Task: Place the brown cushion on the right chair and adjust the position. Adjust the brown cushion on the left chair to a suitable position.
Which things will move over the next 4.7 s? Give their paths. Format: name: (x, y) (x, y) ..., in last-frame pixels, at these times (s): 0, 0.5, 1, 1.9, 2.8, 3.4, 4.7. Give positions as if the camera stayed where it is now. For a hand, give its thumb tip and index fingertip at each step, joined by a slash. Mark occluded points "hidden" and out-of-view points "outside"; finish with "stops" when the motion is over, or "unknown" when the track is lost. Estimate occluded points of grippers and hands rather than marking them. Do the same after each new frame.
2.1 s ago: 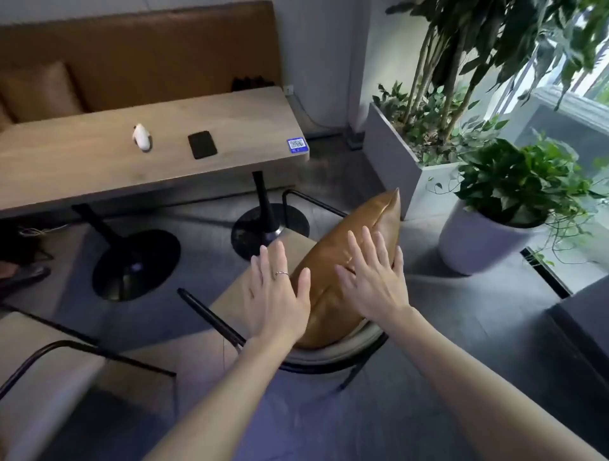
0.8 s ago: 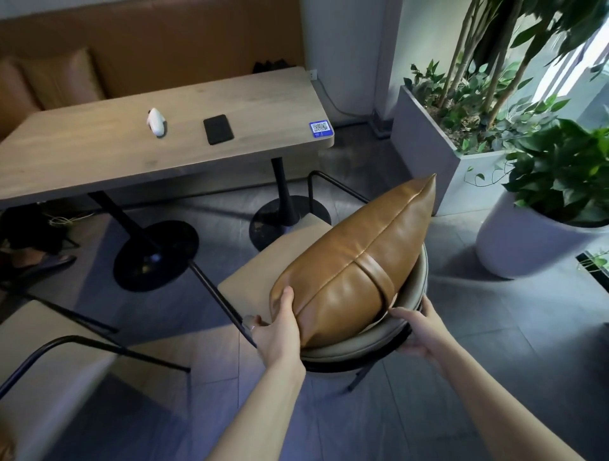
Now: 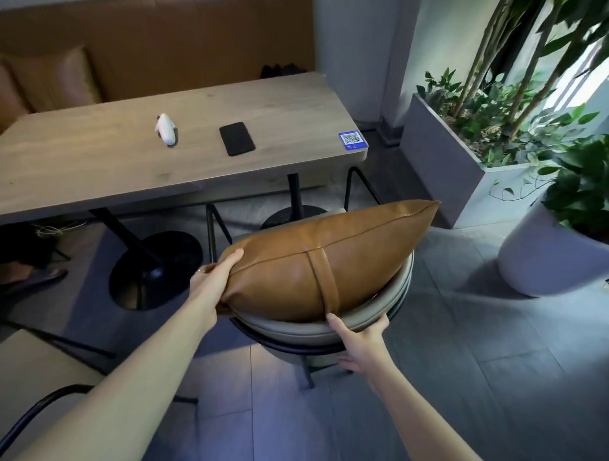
brown leather cushion: (324, 261) (303, 248) (292, 244) (272, 253) (308, 233) stops
grey chair with black metal arms: (314, 304) (299, 292) (300, 286) (292, 290) (311, 273) stops
grey chair with black metal arms: (43, 390) (43, 390) (43, 390) (43, 390) (43, 390) (43, 390) outside
left hand: (243, 246)/(225, 261) (213, 227)/(207, 243) (345, 293)/(331, 233) (371, 288)/(379, 219) (227, 270)/(212, 233) unknown
right hand: (323, 311)/(377, 306) (311, 293)/(356, 299) (376, 262)/(406, 253) (378, 261)/(391, 242) (292, 245)/(311, 239) unknown

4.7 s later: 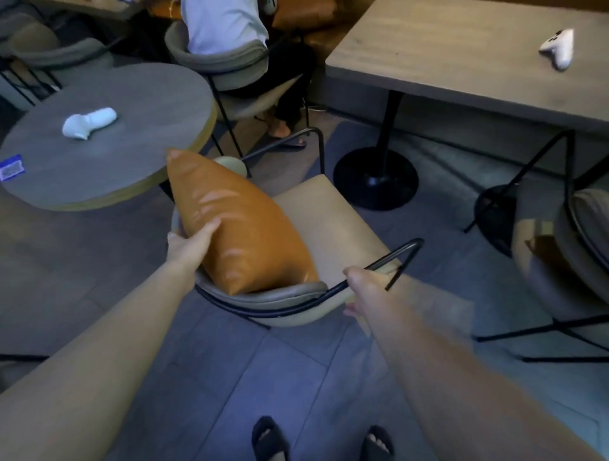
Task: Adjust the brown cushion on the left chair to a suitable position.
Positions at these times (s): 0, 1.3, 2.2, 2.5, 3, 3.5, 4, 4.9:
tan leather cushion: (238, 226) (304, 199) (341, 182) (345, 184) (374, 189) (398, 188) (405, 187) (404, 187)
grey chair with black metal arms: (290, 247) (349, 199) (352, 183) (346, 181) (333, 174) (337, 168) stops
left hand: (223, 214)/(183, 228) (306, 178)/(278, 206) (329, 153)/(304, 178) (310, 132)/(284, 153) (298, 123)/(293, 139) (308, 116)/(306, 141) (306, 119)/(304, 139) (306, 122)/(303, 141)
right hand: (341, 270)/(356, 279) (398, 213)/(415, 224) (415, 169)/(429, 182) (391, 197)/(412, 213) (348, 201)/(394, 217) (312, 186)/(323, 188) (306, 177)/(309, 174) (304, 187)/(307, 180)

